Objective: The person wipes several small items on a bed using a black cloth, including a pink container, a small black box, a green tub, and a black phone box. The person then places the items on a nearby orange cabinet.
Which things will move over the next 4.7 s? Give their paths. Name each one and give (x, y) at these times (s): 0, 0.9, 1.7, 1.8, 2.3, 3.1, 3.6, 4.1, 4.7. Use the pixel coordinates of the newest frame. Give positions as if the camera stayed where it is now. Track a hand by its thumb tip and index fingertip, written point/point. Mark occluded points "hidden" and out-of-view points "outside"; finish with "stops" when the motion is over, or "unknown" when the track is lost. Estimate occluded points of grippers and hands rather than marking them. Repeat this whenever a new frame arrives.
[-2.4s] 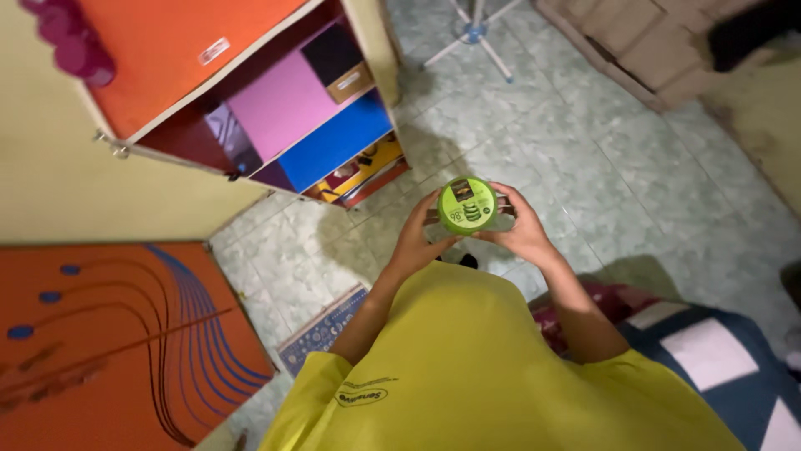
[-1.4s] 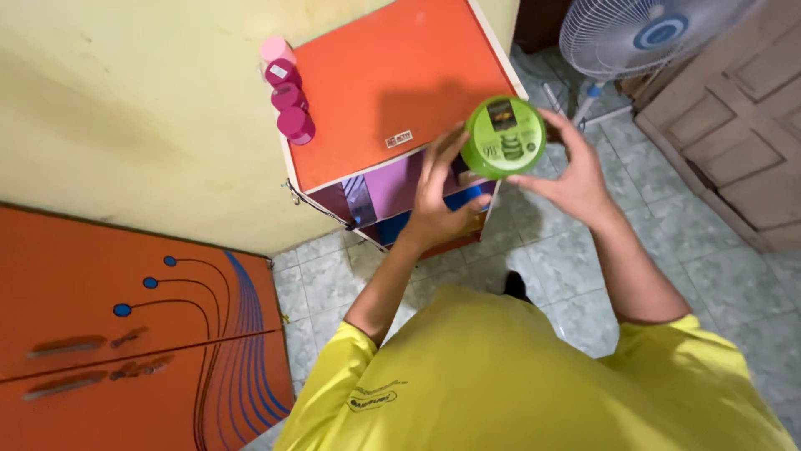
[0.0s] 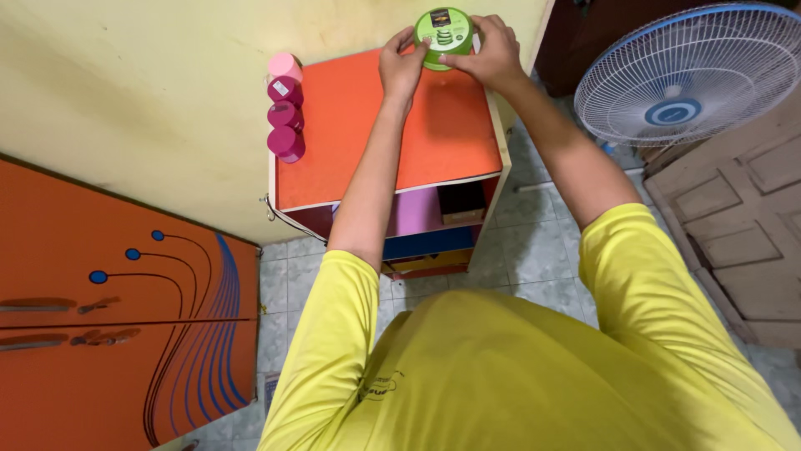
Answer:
left hand: (427, 41)/(411, 28) (422, 45)/(404, 30) (481, 247)/(489, 228) (475, 268)/(486, 254) (517, 337)/(529, 331) outside outside outside outside
right hand: (443, 62)/(469, 18) (445, 73)/(487, 2) (528, 212)/(529, 192) (540, 230)/(540, 217) (578, 323)/(577, 315) outside outside outside outside

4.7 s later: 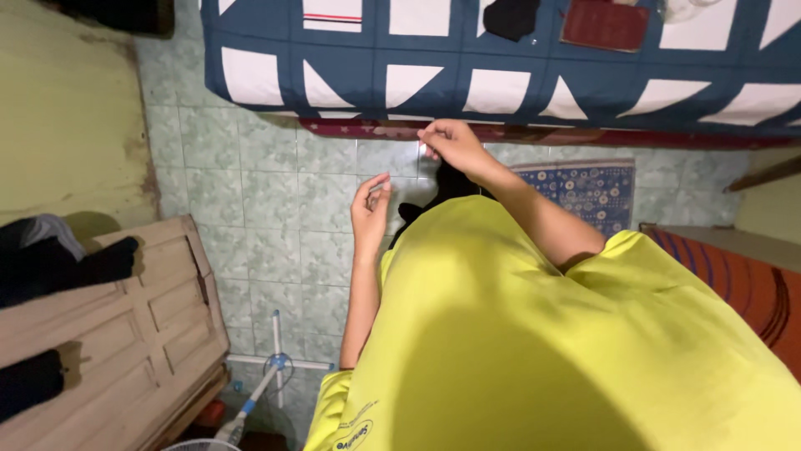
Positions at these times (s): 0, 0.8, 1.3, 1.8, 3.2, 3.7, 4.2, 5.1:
black cloth: (511, 18) (511, 18) (503, 16) (489, 43) (481, 52) outside outside outside
left hand: (388, 186)/(387, 177) (464, 111)/(462, 106) (487, 96)/(483, 93) (456, 94)/(464, 96) (454, 47)/(454, 51) outside/(381, 1) outside outside
right hand: (421, 132)/(423, 144) (523, 33)/(518, 35) (507, 31)/(505, 29) (509, 83)/(487, 86) (495, 60)/(497, 51) outside outside outside

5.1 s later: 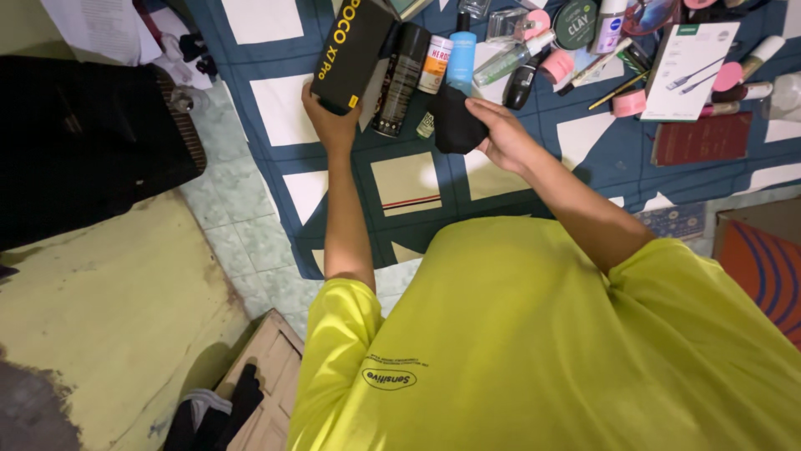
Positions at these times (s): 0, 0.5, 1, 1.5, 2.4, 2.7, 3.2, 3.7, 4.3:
black cloth: (456, 121) (477, 151) (560, 194) (623, 206) (765, 232) (740, 283) (757, 320) (788, 273) (771, 269)
black POCO phone box: (352, 53) (366, 136) (525, 202) (672, 213) (669, 252) (670, 239) (691, 242) (699, 247) (685, 239)
left hand: (360, 99)/(308, 79) (387, 170)/(338, 172) (529, 239)/(473, 230) (630, 265)/(587, 240) (638, 269)/(622, 231) (621, 258)/(646, 235) (628, 253)/(664, 238) (648, 251)/(668, 228) (638, 248)/(655, 221)
right hand: (471, 104)/(456, 102) (494, 133)/(479, 131) (580, 172)/(546, 171) (689, 199)/(674, 173) outside/(773, 219) (743, 319)/(738, 307) (765, 342)/(755, 338) (758, 322)/(776, 285) (744, 305)/(762, 277)

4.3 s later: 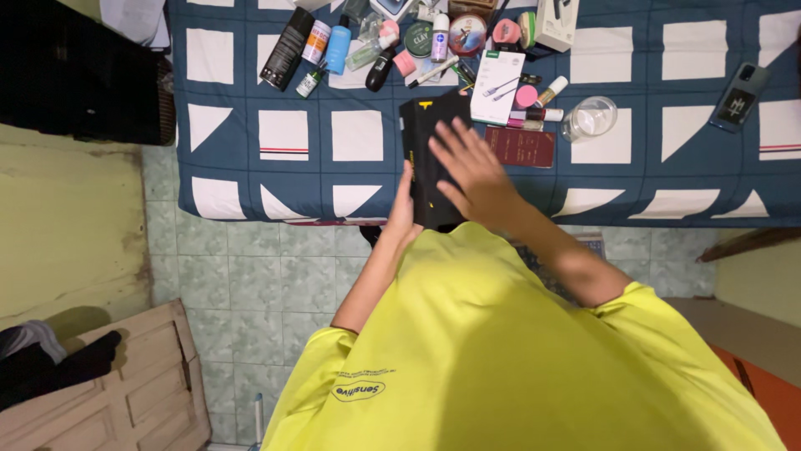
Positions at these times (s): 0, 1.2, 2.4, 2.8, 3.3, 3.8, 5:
black cloth: (443, 140) (425, 182) (427, 177) (458, 124) (428, 192) (414, 198) hidden
black POCO phone box: (438, 163) (433, 154) (449, 149) (442, 167) (449, 154) (441, 151) (450, 138)
left hand: (405, 168)/(432, 160) (395, 162)/(429, 158) (406, 156)/(437, 154) (406, 158)/(436, 156) (403, 162)/(431, 156) (398, 157)/(434, 157) (440, 167)/(400, 117)
right hand: (441, 187)/(432, 142) (441, 222)/(420, 187) (441, 215)/(420, 175) (464, 184)/(446, 148) (455, 218)/(427, 188) (440, 234)/(417, 204) (489, 158)/(474, 144)

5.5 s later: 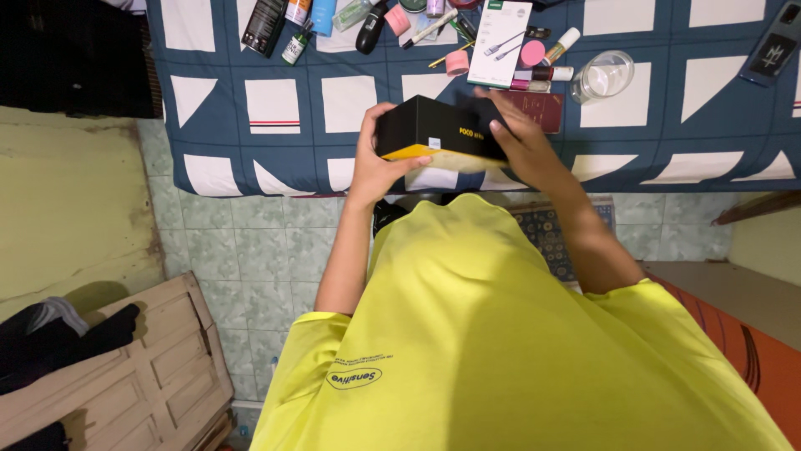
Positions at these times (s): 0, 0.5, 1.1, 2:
black cloth: hidden (430, 126) (435, 140) (489, 102)
black POCO phone box: (441, 134) (455, 115) (448, 117) (437, 133)
left hand: (428, 162)/(398, 109) (434, 154)/(392, 119) (431, 160)/(389, 127) (441, 163)/(399, 128)
right hand: (494, 125)/(479, 106) (439, 184)/(425, 142) (439, 189)/(427, 144) (480, 142)/(478, 96)

